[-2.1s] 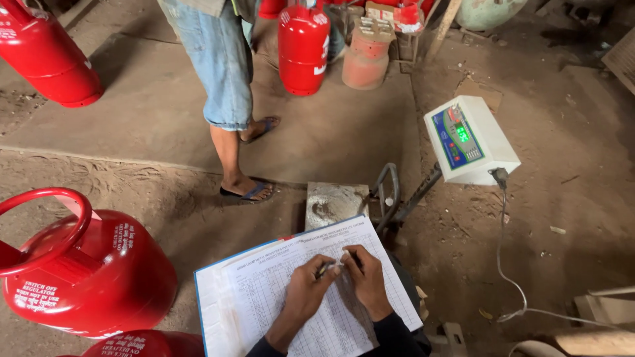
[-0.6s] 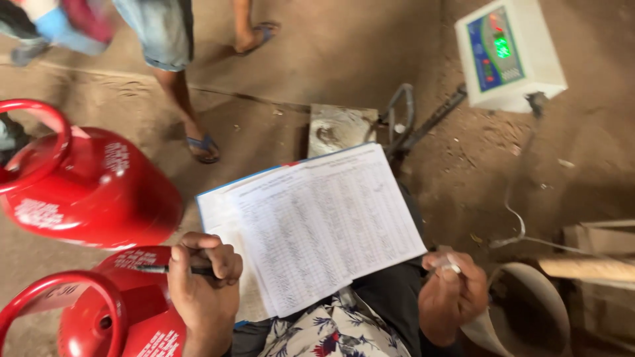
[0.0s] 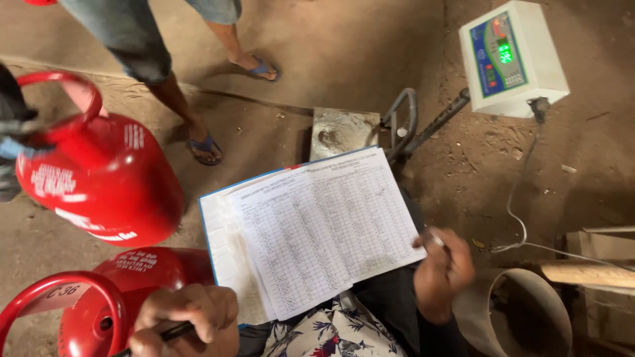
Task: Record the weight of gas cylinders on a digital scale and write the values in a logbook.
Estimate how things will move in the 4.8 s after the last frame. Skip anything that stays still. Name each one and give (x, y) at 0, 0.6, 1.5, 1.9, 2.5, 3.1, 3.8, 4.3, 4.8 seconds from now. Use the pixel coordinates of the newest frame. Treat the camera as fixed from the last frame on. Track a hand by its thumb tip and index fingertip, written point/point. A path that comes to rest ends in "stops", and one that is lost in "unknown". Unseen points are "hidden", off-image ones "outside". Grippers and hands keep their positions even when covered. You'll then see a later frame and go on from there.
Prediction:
dark pen: (161, 337) (306, 231) (305, 116) hidden hidden hidden (295, 207) (315, 210) (318, 209)
white chalk piece: (437, 240) (378, 211) (376, 213) (376, 214) (375, 213) hidden hidden (406, 76) hidden
red gas cylinder: (104, 178) (104, 178) (104, 178) (379, 96) (375, 97) (374, 105) (354, 94) stops
left hand: (132, 335)/(191, 310) (324, 225)/(327, 226) (323, 106)/(323, 97) (374, 53)/(370, 34) (391, 65)/(381, 46) (363, 63)/(366, 48) (311, 196)/(314, 204) (329, 204)/(333, 207) (331, 202)/(334, 207)
right hand: (432, 245)/(433, 233) (376, 213)/(374, 208) (374, 213)/(371, 209) (375, 214)/(371, 212) (373, 213)/(370, 210) (370, 214)/(367, 206) (404, 163)/(404, 155) (404, 83)/(405, 84) (408, 97)/(408, 99)

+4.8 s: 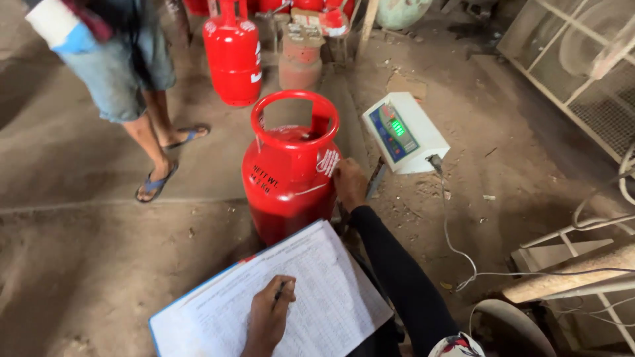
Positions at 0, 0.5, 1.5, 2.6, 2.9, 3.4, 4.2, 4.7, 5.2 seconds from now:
blue-covered logbook: (273, 302) (273, 302) (271, 326) (271, 313) stops
dark pen: (279, 293) (281, 314) (316, 323) (330, 291) (333, 290) (333, 287) (335, 284) (282, 296) (293, 277)
left hand: (290, 282)/(294, 285) (270, 293)/(294, 280) (213, 354)/(202, 341) (301, 302)/(292, 281) (302, 301)/(293, 279) (302, 300)/(293, 277) (302, 295)/(291, 278) (287, 274)/(297, 265) (303, 274)/(302, 278)
right hand: (333, 170)/(333, 171) (288, 314)/(286, 301) (301, 337)/(302, 313) (320, 283)/(322, 288) (322, 282)/(326, 288) (324, 279)/(326, 285) (328, 280)/(327, 283) (293, 302)/(291, 284) (311, 261)/(312, 260)

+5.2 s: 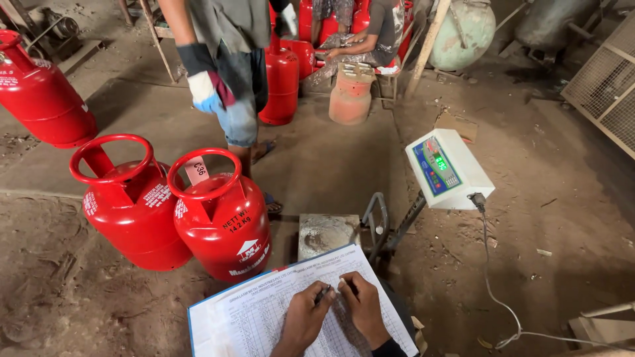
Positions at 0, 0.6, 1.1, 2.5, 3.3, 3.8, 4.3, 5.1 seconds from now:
dark pen: (322, 294) (326, 300) (325, 302) (326, 303) (327, 304) (326, 305) (325, 305) (307, 272)
left hand: (332, 292)/(330, 296) (338, 301)/(334, 299) (339, 302)/(334, 300) (339, 304)/(334, 301) (339, 306)/(335, 301) (338, 306)/(334, 300) (338, 306)/(334, 300) (318, 262)/(319, 274)

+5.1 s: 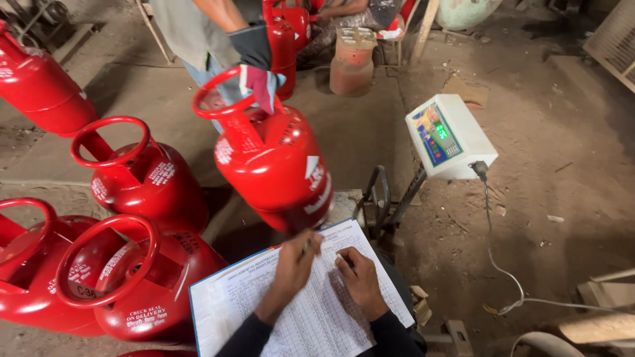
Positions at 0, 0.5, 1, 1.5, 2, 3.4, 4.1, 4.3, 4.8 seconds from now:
dark pen: (306, 248) hidden hidden hidden hidden (304, 280) (390, 316) (391, 334) (403, 343)
white chalk piece: (338, 256) (340, 257) (341, 262) (341, 257) hidden hidden (312, 314) (285, 283) (290, 290)
red gas cylinder: (275, 164) (323, 169) (341, 175) (338, 174) (321, 183) stops
left hand: (316, 238)/(318, 250) (306, 126)/(298, 115) (336, 139)/(327, 130) (337, 133)/(332, 124) (293, 257)/(305, 262) (315, 269)/(318, 268) (308, 292)/(327, 297) (300, 273)/(305, 270) (310, 281)/(307, 275)
right hand: (337, 258)/(337, 260) (338, 261)/(338, 260) (338, 263)/(338, 263) (339, 260)/(338, 260) (350, 260)/(343, 250) (366, 218)/(368, 216) (379, 322)/(381, 320) (384, 327)/(386, 323) (389, 328)/(391, 329)

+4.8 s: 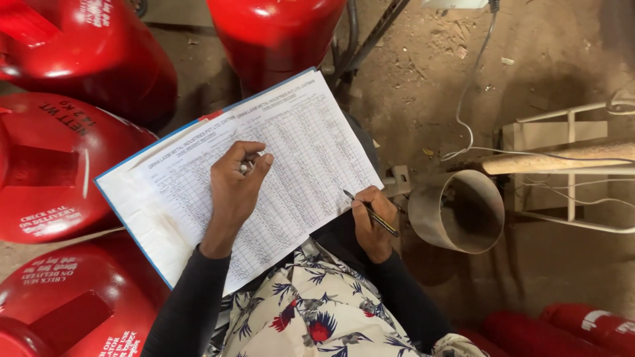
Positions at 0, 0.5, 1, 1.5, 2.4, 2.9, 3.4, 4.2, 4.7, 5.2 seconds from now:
blue-covered logbook: (243, 178) (243, 178) (243, 178) (243, 178) (243, 178) (243, 178) (243, 178) (257, 191) (253, 183) (242, 189)
dark pen: (371, 213) (369, 214) (373, 215) (375, 214) (383, 214) (380, 213) (381, 215) (382, 214) (344, 225) (332, 233)
white chalk piece: (244, 168) (244, 170) (233, 169) (227, 171) (227, 174) (229, 174) (228, 176) hidden hidden (165, 199)
left hand: (269, 156)/(265, 149) (270, 158)/(266, 151) (256, 154)/(257, 153) (249, 156)/(252, 156) (248, 157)/(250, 157) (252, 157)/(253, 156) (252, 160)/(255, 161) (179, 175)/(182, 177) (181, 174)/(182, 176) (184, 177)/(184, 179)
right hand: (357, 200)/(359, 201) (356, 202)/(359, 204) (360, 201)/(361, 203) (362, 199)/(363, 204) (373, 203)/(370, 204) (369, 201)/(367, 203) (369, 201)/(365, 201) (369, 201)/(364, 198) (332, 213)/(331, 213) (315, 224)/(319, 223)

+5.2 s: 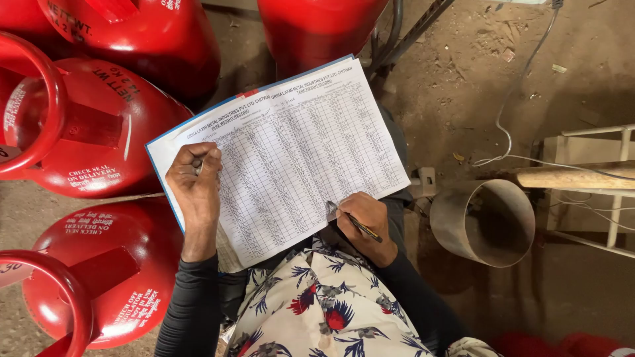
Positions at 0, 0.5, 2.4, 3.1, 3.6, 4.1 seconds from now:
blue-covered logbook: (280, 162) (278, 160) outside stops
dark pen: (355, 222) (354, 221) (274, 115) (282, 30) (287, 36) (286, 40)
white chalk piece: (196, 169) (198, 169) (361, 81) hidden hidden hidden
left hand: (217, 149)/(217, 151) (218, 149)/(217, 150) (279, 79)/(296, 77) (296, 24)/(303, 36) (302, 37)/(305, 44) (306, 38)/(308, 44)
right hand: (339, 212)/(343, 211) (338, 210)/(342, 210) (362, 99)/(363, 86) (320, 38)/(317, 27) (319, 42)/(309, 32) (317, 47)/(311, 35)

